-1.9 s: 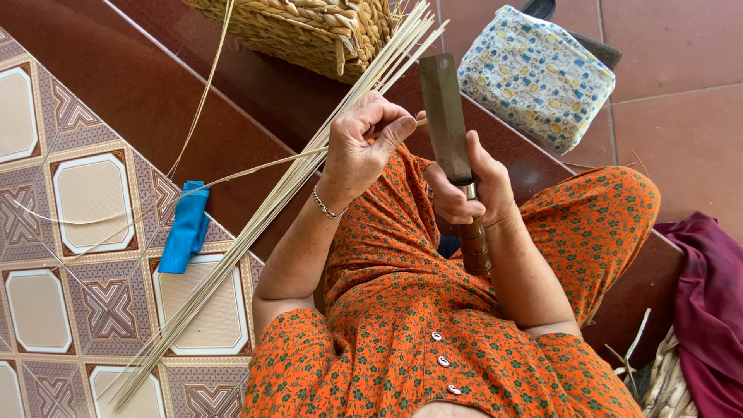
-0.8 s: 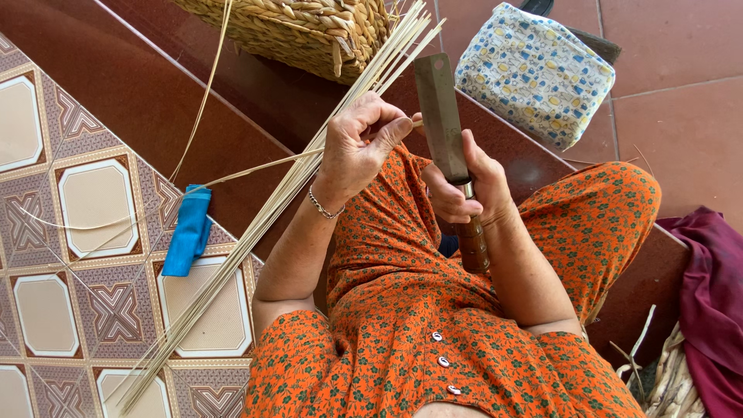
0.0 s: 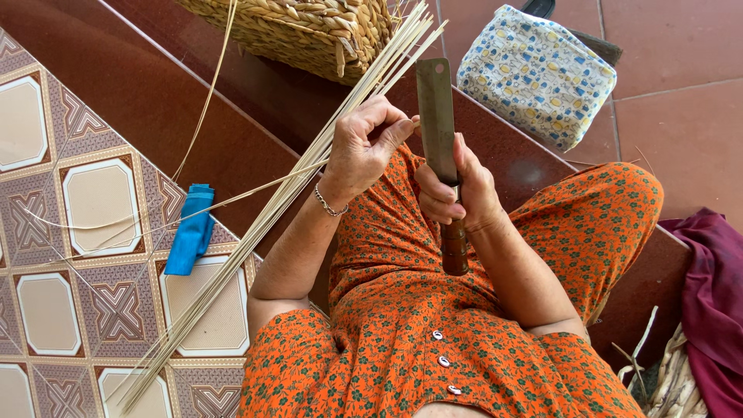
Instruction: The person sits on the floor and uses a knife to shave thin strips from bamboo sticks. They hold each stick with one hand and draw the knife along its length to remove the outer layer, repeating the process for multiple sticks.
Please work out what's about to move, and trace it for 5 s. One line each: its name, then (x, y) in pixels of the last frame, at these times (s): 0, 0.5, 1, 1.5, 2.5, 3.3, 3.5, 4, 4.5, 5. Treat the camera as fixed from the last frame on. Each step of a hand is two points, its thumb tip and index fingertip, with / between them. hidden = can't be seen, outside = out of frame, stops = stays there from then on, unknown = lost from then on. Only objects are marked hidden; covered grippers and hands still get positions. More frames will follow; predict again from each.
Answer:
wooden-handled knife: (443, 165) (442, 168) (453, 162) (451, 164) (457, 155) (458, 153) (458, 158) (482, 136) (513, 131) (570, 125)
long thin bamboo strip: (261, 187) (262, 187) (267, 183) (267, 183) (283, 175) (289, 186) (290, 189) (304, 183) (340, 169) (343, 167)
left hand: (414, 122)/(404, 132) (414, 128)/(402, 137) (416, 133)/(407, 141) (416, 130)/(403, 140) (421, 130)/(417, 134) (456, 122)/(441, 95) (472, 111)/(469, 100) (402, 98)/(405, 101) (304, 118)/(312, 119) (218, 131)/(228, 129)
right hand: (467, 136)/(416, 120) (465, 141)/(418, 129) (479, 134)/(423, 117) (473, 131)/(420, 127) (481, 122)/(421, 122) (471, 120)/(448, 130) (465, 123)/(444, 135) (503, 96)/(470, 107) (539, 96)/(498, 98) (602, 94)/(561, 94)

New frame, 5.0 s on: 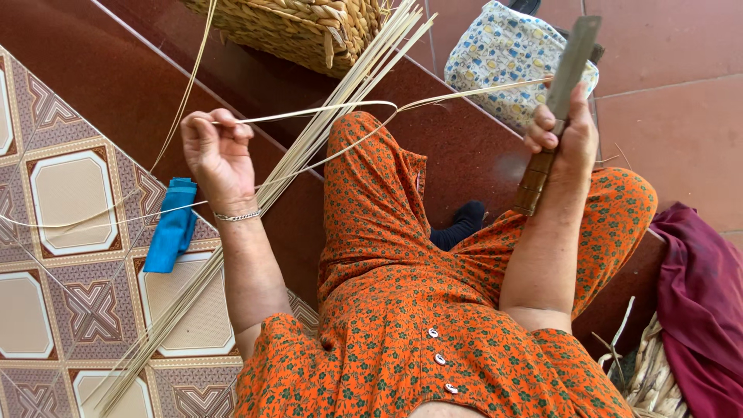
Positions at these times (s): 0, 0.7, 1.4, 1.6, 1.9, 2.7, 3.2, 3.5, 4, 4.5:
wooden-handled knife: (557, 114) (432, 151) (461, 126) (473, 121) (480, 121) (523, 119) (441, 136) (428, 142) (433, 139) (465, 133)
long thin bamboo strip: (331, 157) (361, 143) (340, 143) (380, 123) (377, 125) (380, 121) (383, 117) (392, 116) (441, 91) (424, 101)
left hand: (197, 119)/(207, 117) (284, 67)/(300, 62) (421, 71)/(429, 76) (352, 77)/(371, 82) (329, 93)/(347, 93) (225, 96)/(246, 94) (287, 73)/(312, 70) (340, 76)/(348, 53) (443, 81)/(438, 75) (402, 104)/(399, 100)
right hand: (590, 83)/(549, 83) (443, 111)/(414, 117) (476, 92)/(453, 99) (492, 84)/(458, 84) (501, 85)/(465, 85) (552, 82)/(516, 80) (458, 100)/(421, 103) (437, 106)/(419, 113) (440, 106)/(423, 114) (494, 106)/(446, 91)

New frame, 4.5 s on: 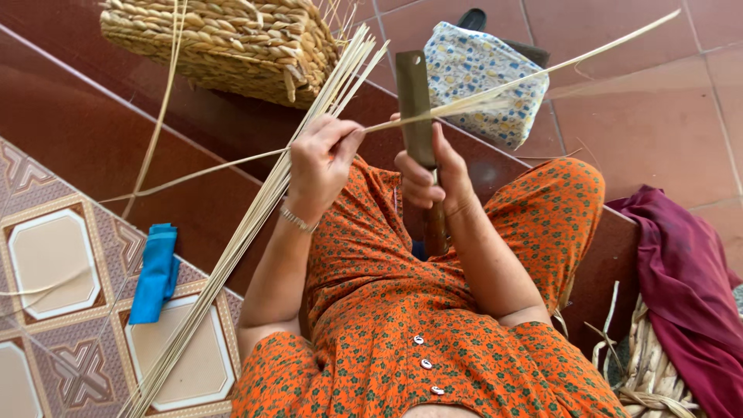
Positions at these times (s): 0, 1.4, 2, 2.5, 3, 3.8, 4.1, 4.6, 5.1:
wooden-handled knife: (423, 151) (445, 242) (451, 142) (437, 132) (459, 116) (391, 160) (387, 151) (389, 139) (398, 133)
long thin bamboo strip: (381, 127) (377, 253) (374, 203) (384, 185) (368, 169) (346, 159) (346, 161) (337, 157) (339, 151)
left hand: (361, 131)/(358, 128) (347, 260)/(330, 252) (347, 208)/(337, 202) (369, 192)/(366, 186) (360, 175)/(355, 174) (320, 147)/(336, 162) (329, 143)/(337, 164) (325, 137)/(330, 158) (329, 130)/(331, 152)
right hand: (444, 124)/(399, 116) (476, 244)/(419, 247) (482, 125)/(422, 124) (460, 101)/(413, 104) (479, 82)/(437, 82) (408, 129)/(366, 142) (398, 118)/(360, 130) (393, 106)/(359, 116) (403, 100)/(374, 106)

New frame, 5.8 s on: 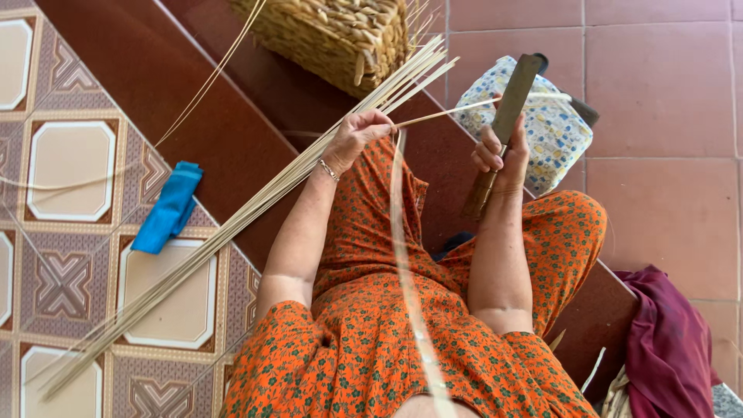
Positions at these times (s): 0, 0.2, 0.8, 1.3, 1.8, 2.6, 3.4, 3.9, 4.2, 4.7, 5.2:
wooden-handled knife: (503, 134) (496, 138) (474, 160) (468, 167) (447, 167) hidden (477, 240) (476, 189) (475, 167) (489, 148) (507, 139)
long thin bamboo strip: (404, 124) (429, 99) (454, 127) (438, 137) (433, 141) (376, 212) (427, 267) (419, 230) (415, 212) (407, 180) (399, 156)
left hand: (386, 126)/(390, 130) (408, 107)/(409, 106) (438, 131)/(437, 127) (425, 141)/(421, 137) (415, 142)/(406, 145) (365, 342)/(373, 321) (399, 241)/(410, 237) (409, 215)/(408, 219) (409, 180)/(397, 208) (392, 140)/(389, 178) (384, 125)/(383, 156)
right hand: (528, 116)/(496, 98) (522, 119)/(478, 101) (502, 138)/(454, 128) (496, 152)/(440, 130) (472, 148)/(417, 132) (464, 361)/(402, 346) (511, 227)/(448, 239) (506, 169)/(449, 171) (501, 144)/(451, 140) (511, 120)/(472, 115) (532, 112)/(498, 108)

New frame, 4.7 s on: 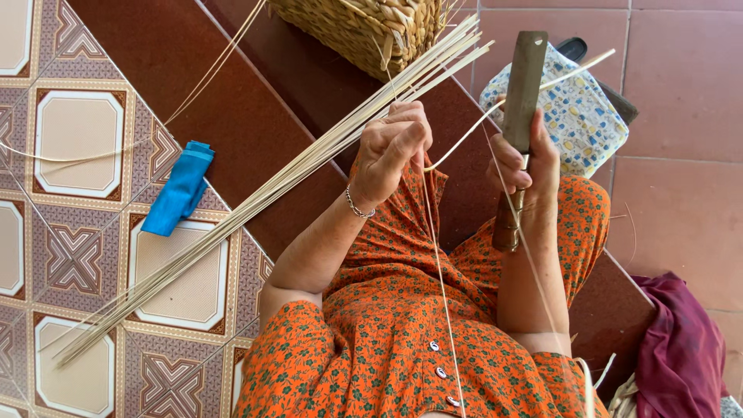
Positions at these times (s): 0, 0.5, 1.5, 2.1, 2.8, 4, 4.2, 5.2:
wooden-handled knife: (518, 139) (536, 128) (479, 155) (487, 136) (487, 126) (445, 138) (441, 148) (440, 144)
long thin bamboo strip: (427, 171) (417, 140) (446, 127) (445, 118) (434, 118) (379, 72) (337, 60) (287, 198)
left hand: (418, 129)/(409, 168) (406, 107)/(401, 140) (436, 132)/(440, 128) (442, 130)/(437, 109) (437, 126)/(422, 113) (362, 95)/(367, 107) (331, 74)/(336, 87) (212, 254)/(209, 250)
right hand: (547, 110)/(503, 101) (567, 100)/(529, 92) (504, 121)/(456, 116) (511, 102)/(472, 97) (508, 93)/(484, 92) (466, 109)/(430, 105) (455, 119)/(419, 108) (462, 115)/(407, 116)

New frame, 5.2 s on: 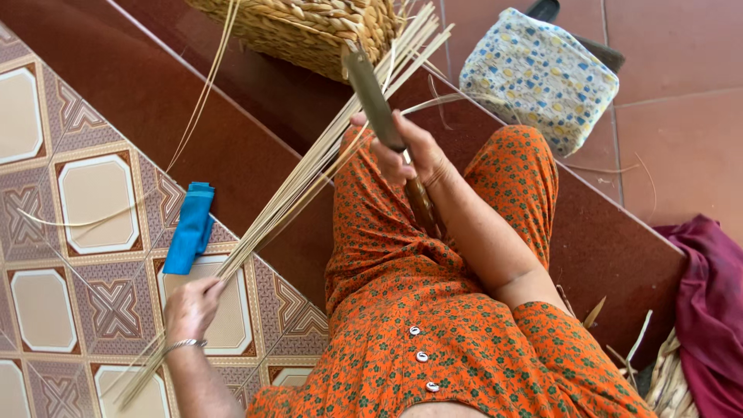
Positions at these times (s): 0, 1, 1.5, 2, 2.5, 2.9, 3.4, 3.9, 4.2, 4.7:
wooden-handled knife: (390, 139) (391, 159) (428, 138) (408, 157) (442, 129) (432, 127) (513, 119) (593, 114) (442, 144) (434, 122)
long thin bamboo strip: (284, 221) (369, 148) (371, 140) (372, 137) (376, 144) (394, 155) (365, 147) (328, 139) (339, 141) (356, 152)
left hand: (224, 284)/(222, 282) (369, 152)/(373, 156) (364, 145)/(370, 144) (373, 141)/(375, 133) (375, 145)/(365, 143) (394, 154)/(384, 152) (358, 151)/(357, 138) (322, 144)/(328, 141) (328, 147)/(335, 144) (325, 179)/(327, 168)
right hand: (401, 108)/(354, 121) (389, 135)/(368, 131) (442, 109)/(407, 99) (417, 130)/(385, 124) (416, 129)/(428, 95) (413, 129)/(425, 94) (503, 97)/(517, 65) (579, 83)/(626, 64) (455, 119)/(420, 119) (447, 101)/(410, 98)

